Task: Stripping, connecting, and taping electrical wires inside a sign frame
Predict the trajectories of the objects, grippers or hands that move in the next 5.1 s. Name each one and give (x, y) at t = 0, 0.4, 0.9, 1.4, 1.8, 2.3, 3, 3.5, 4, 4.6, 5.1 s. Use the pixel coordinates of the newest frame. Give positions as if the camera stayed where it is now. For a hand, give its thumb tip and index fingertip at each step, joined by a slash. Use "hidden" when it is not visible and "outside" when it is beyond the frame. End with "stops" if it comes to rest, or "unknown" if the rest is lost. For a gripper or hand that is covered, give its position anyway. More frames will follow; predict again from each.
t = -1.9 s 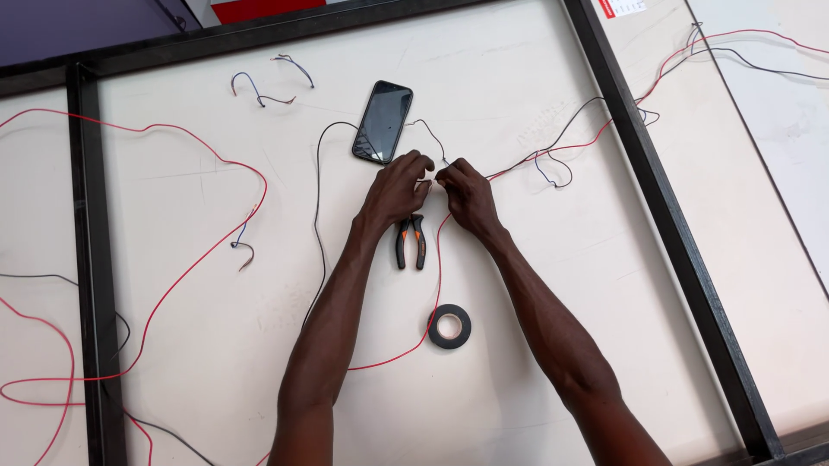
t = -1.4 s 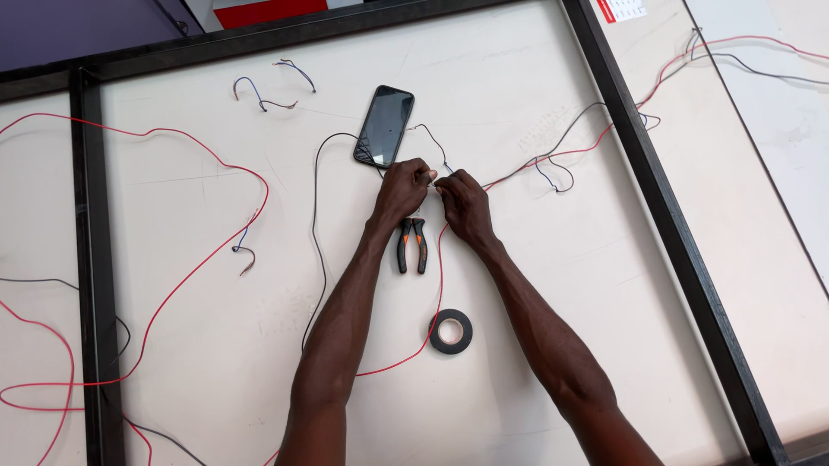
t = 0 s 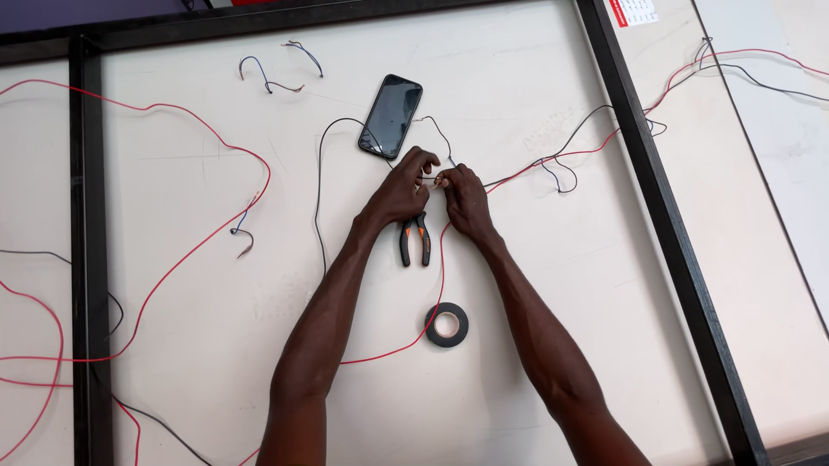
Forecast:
left hand: (426, 185)/(439, 166) (438, 179)/(439, 185) (429, 163)/(435, 151) (433, 179)/(435, 185) (433, 180)/(434, 185) (443, 189)/(442, 181) (441, 168)/(442, 174) (437, 176)/(440, 170) (441, 177)/(442, 181) (439, 172)/(441, 173) (436, 175)/(443, 174)

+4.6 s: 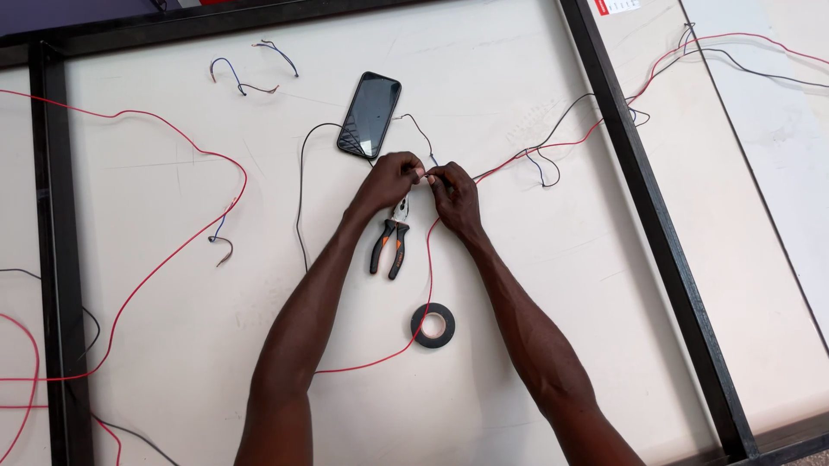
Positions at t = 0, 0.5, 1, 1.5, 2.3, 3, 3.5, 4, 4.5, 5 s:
long red wire: (431, 229) (431, 229) (431, 229) (431, 229) (431, 229) (431, 229) (431, 229) (435, 201) (441, 174) (411, 128)
long black wire: (425, 173) (428, 172) (426, 176) (425, 175) (429, 170) (422, 175) (422, 174) (407, 148) stops
left hand: (420, 172)/(423, 173) (418, 175)/(425, 174) (416, 185)/(420, 182) (419, 171)/(420, 173) (420, 173)/(425, 171) (421, 173)/(416, 189) (413, 175)/(416, 181) (397, 146)/(401, 153) (435, 174)/(432, 164) (406, 128)/(404, 133)
right hand: (430, 172)/(427, 173) (434, 170)/(430, 171) (431, 169)/(429, 170) (429, 172)/(427, 173) (433, 169)/(430, 170) (428, 173)/(426, 174) (447, 172)/(454, 153) (451, 182)/(444, 168) (455, 165)/(454, 164) (440, 165)/(445, 163)

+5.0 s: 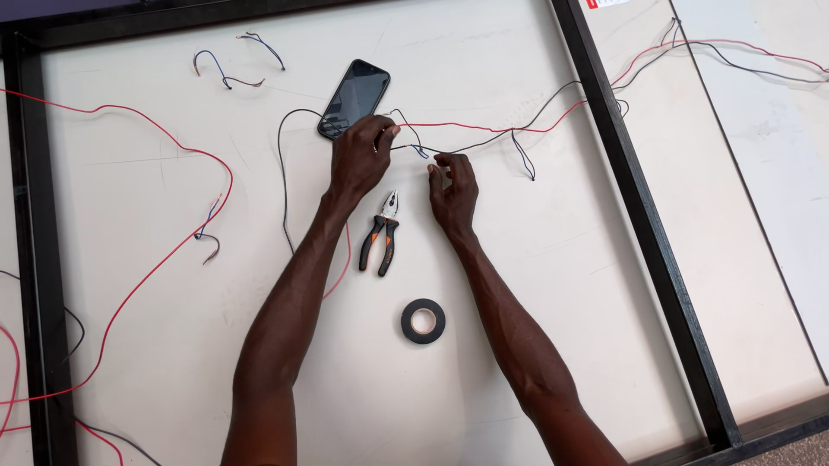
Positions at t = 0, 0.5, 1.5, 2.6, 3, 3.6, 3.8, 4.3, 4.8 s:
long red wire: (402, 126) (406, 124) (395, 110) (402, 117) (399, 115) (396, 112) (392, 114) (393, 109) (396, 115)
short blue and black wire: (417, 138) (418, 144) (406, 149) (408, 152) (402, 149) (384, 148) (364, 136) (361, 114) (359, 132)
left hand: (397, 125)/(395, 130) (402, 125)/(396, 135) (393, 109)/(385, 117) (401, 117)/(393, 125) (397, 115)/(390, 123) (397, 111)/(390, 119) (395, 112)/(389, 113) (389, 106)/(392, 114) (393, 115)/(392, 119)
right hand: (432, 162)/(437, 160) (417, 171)/(407, 154) (411, 154)/(415, 154) (418, 168)/(425, 151) (434, 166)/(425, 147) (406, 160)/(402, 162) (392, 134)/(390, 128) (402, 121)/(399, 98) (366, 243)/(380, 218)

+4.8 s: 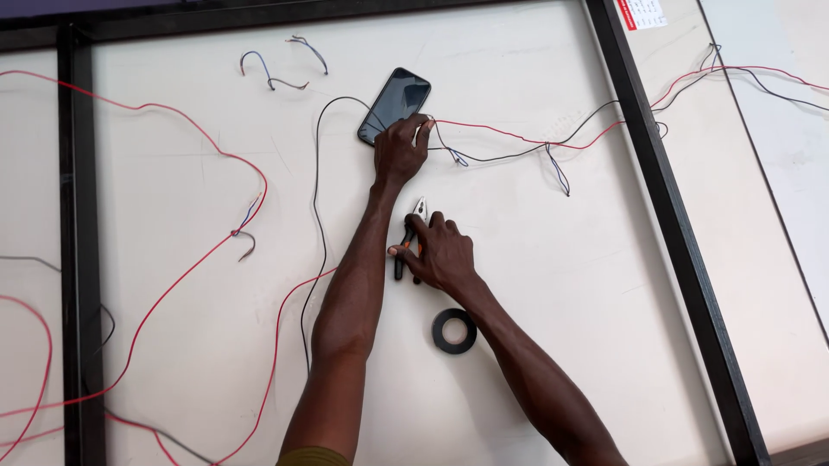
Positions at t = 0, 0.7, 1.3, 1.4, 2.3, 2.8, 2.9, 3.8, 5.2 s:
pliers with black and orange handles: (413, 237) (448, 211) (446, 154) (445, 152) (450, 163) (457, 158) (459, 157) (460, 172) (445, 238)
long red wire: (437, 122) (438, 128) (438, 124) (436, 126) (436, 130) (447, 140) (450, 139) (449, 139) (471, 144)
short blue and black wire: (446, 146) (446, 146) (446, 146) (446, 146) (446, 146) (446, 146) (446, 146) (446, 146) (541, 165)
left hand: (430, 121)/(428, 125) (431, 127)/(433, 133) (435, 124)/(444, 124) (435, 127)/(446, 127) (426, 120)/(438, 113) (429, 117)/(447, 124) (428, 118)/(446, 126) (446, 143)/(451, 146) (467, 143)/(469, 154)
right hand: (396, 247)/(410, 222) (441, 212)/(443, 181) (436, 166)/(439, 140) (433, 167)/(438, 142) (431, 173)/(432, 155) (442, 162)/(441, 153) (442, 156)/(442, 154) (444, 192)/(451, 149) (481, 147)/(482, 143)

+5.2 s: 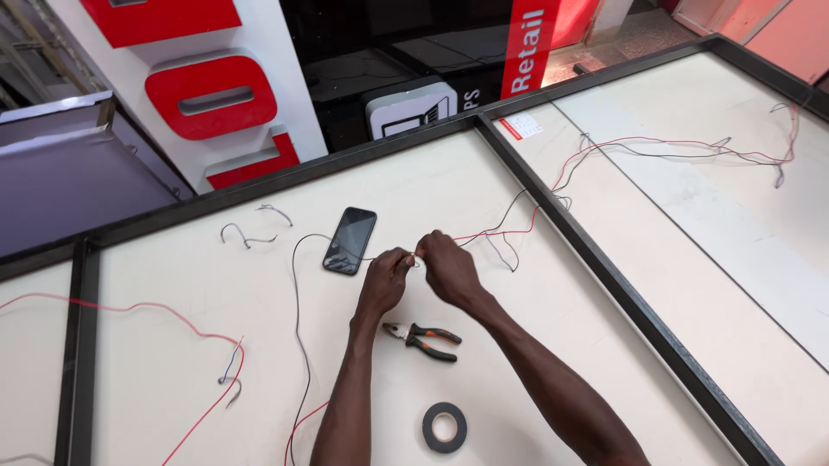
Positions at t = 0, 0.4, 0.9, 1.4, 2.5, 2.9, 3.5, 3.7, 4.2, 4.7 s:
long red wire: (414, 255) (410, 254) (402, 256) (399, 252) (411, 256) (404, 264) (409, 270) (403, 271) (411, 268) (407, 273)
short blue and black wire: (416, 263) (399, 270) (386, 274) (380, 271) (412, 273) (402, 288) (408, 278) (405, 280) (419, 271) (422, 280)
left hand: (411, 255)/(417, 263) (408, 253)/(414, 261) (398, 257)/(403, 264) (401, 260)/(404, 248) (408, 261)/(411, 257) (396, 266)/(398, 266) (407, 272)/(411, 270) (399, 270)/(403, 266) (402, 277)/(411, 272) (405, 275)/(412, 277)
right hand: (423, 255)/(423, 252) (420, 258)/(417, 255) (414, 252)/(404, 240) (412, 248)/(407, 246) (410, 250)/(409, 251) (415, 274)/(415, 270) (411, 272)/(408, 268) (409, 273)/(409, 276) (420, 262)/(418, 264) (414, 276)/(413, 278)

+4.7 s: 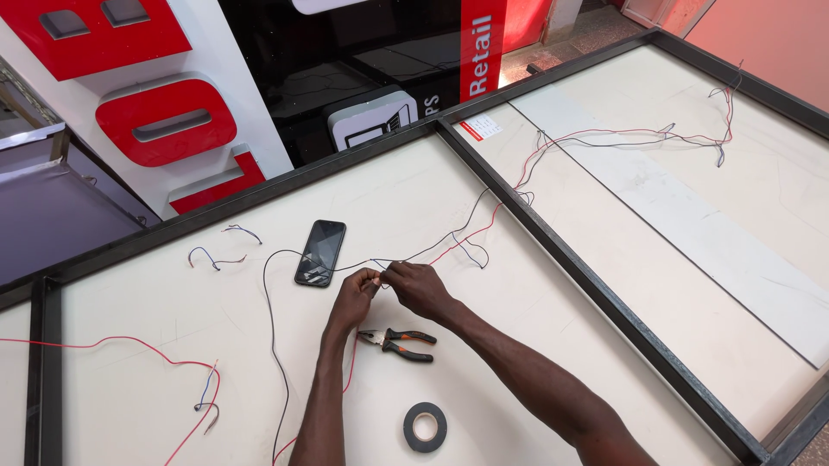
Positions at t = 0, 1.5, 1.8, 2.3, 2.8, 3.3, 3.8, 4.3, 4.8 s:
right hand: (389, 279)/(388, 281) (386, 272)/(383, 281) (399, 283)/(386, 265) (393, 277)/(393, 279) (385, 276)/(382, 272) (387, 276)/(386, 283) (388, 275)/(391, 278) (390, 279)/(394, 280) (402, 296)/(392, 277)

